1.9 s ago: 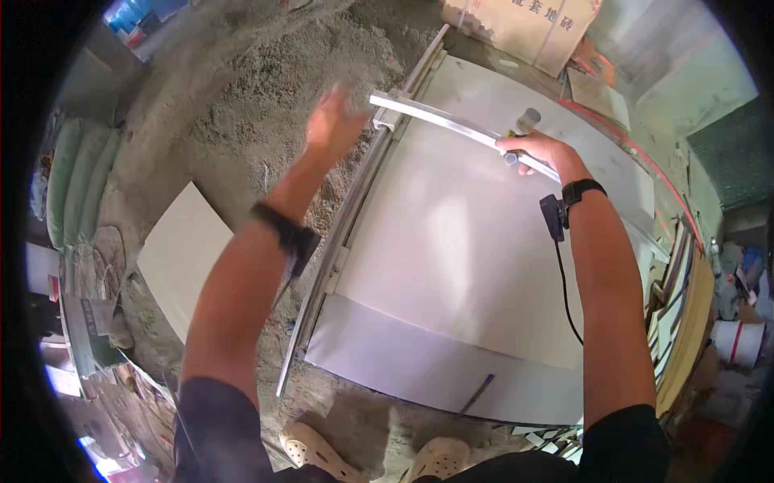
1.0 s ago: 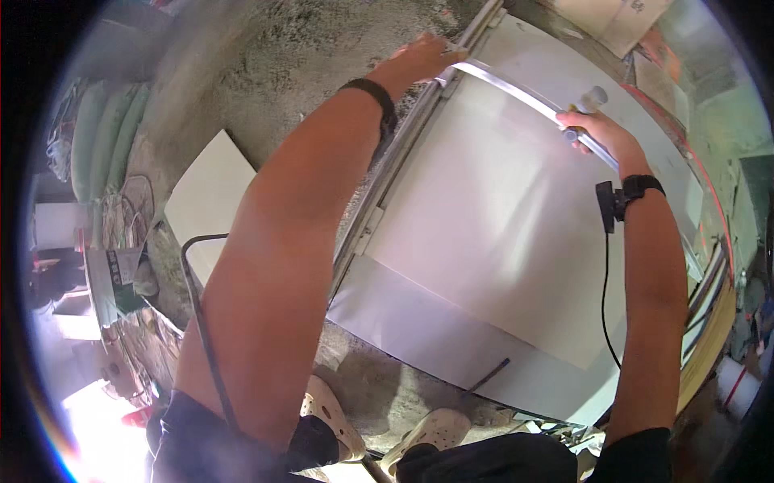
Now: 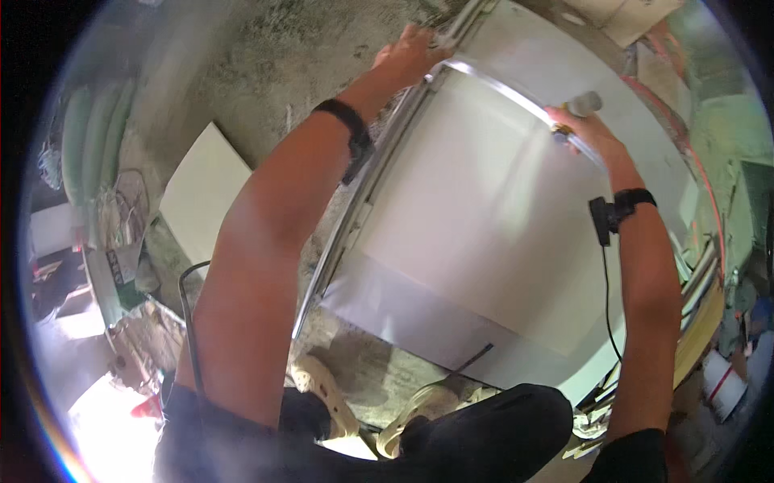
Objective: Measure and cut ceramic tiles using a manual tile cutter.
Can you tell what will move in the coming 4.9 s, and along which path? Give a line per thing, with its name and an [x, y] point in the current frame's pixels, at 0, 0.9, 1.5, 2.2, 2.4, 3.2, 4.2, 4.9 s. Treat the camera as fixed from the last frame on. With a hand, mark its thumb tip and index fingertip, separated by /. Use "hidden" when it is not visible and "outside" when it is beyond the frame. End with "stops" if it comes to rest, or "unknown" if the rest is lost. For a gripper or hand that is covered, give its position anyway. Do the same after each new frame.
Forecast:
tile cutter sliding crossbar with scoring handle: [564, 128] [436, 332] [563, 107] [568, 99] stops
large cream ceramic tile: [498, 211] [498, 211] [498, 211] [498, 211] [498, 211] [531, 213] [538, 234] [540, 240]
dark blue pen: [472, 360] [472, 360] [472, 360] [473, 361] [462, 358] [588, 335] [589, 356] [465, 339]
left hand: [453, 63]/[437, 36] [322, 274]/[310, 236] [436, 269]/[434, 235] [428, 266]/[429, 235] [422, 250]/[422, 220] [435, 200]/[416, 166] [393, 240]/[394, 241] [395, 246]/[396, 242]
right hand: [549, 112]/[556, 128] [413, 342]/[444, 311] [591, 134]/[596, 117] [486, 366]/[480, 357] [484, 366]/[482, 357] [581, 337]/[584, 331] [573, 356]/[575, 352] [465, 337]/[465, 337]

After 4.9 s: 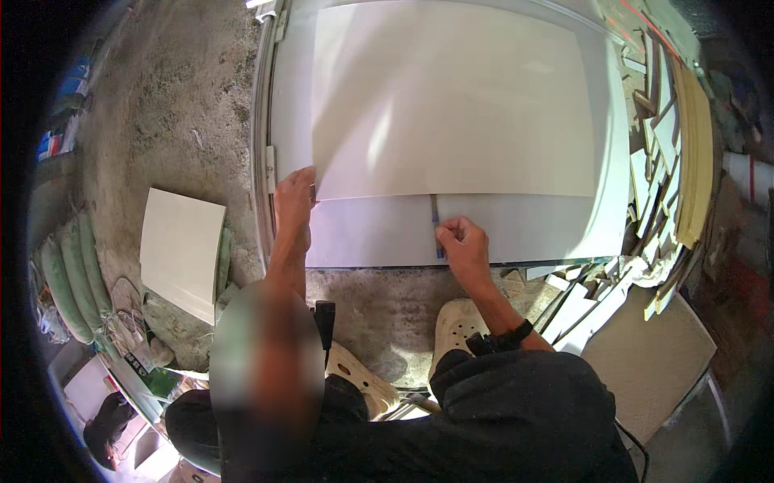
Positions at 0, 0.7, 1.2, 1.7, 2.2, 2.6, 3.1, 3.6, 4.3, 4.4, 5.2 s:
large cream ceramic tile: [450, 94] [453, 96] [451, 97] [453, 99] [474, 92] [518, 101] stops
cut cream tile strip: hidden hidden hidden hidden hidden [341, 91] [631, 150] outside [464, 447] [477, 453] [548, 456]
dark blue pen: [437, 226] [437, 225] [441, 225] [441, 225] [441, 225] [441, 225] [441, 225] [441, 225] [441, 225] [441, 225] [441, 205]
left hand: [311, 170]/[318, 173] [291, 149]/[277, 138] [340, 153]/[319, 124] [340, 161]/[317, 129] [278, 126]/[278, 115] [300, 99]/[305, 90] [530, 143]/[561, 86] [478, 117]/[484, 99] [364, 126]/[366, 114] [372, 137]/[372, 122] [446, 236]/[454, 216]
right hand: [442, 229]/[445, 231] [443, 230]/[447, 229] [593, 142]/[608, 139] [587, 146]/[603, 140] [577, 134]/[599, 130] [491, 201]/[515, 184] [682, 323]/[675, 282] outside [442, 450]/[438, 444] [455, 446]/[450, 440] [497, 366]/[496, 362]

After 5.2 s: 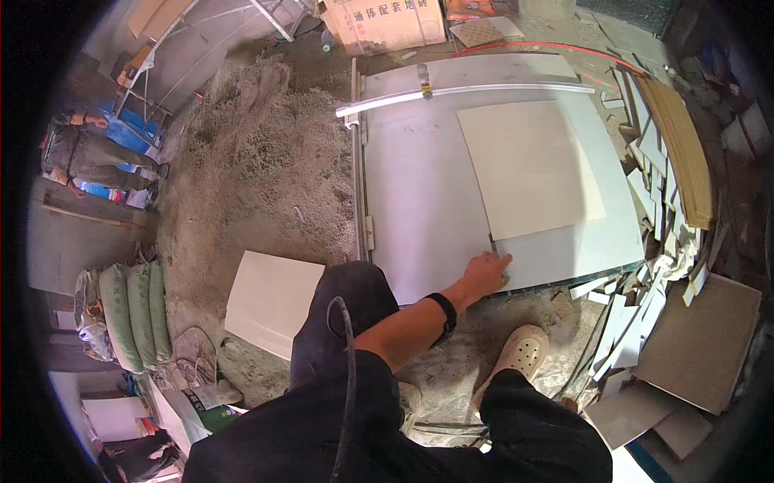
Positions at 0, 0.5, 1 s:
left hand: [502, 277]/[505, 262] [494, 273]/[494, 262] [499, 249]/[483, 226]
right hand: [563, 391]/[562, 389] [521, 272]/[521, 277] [602, 213]/[608, 201]

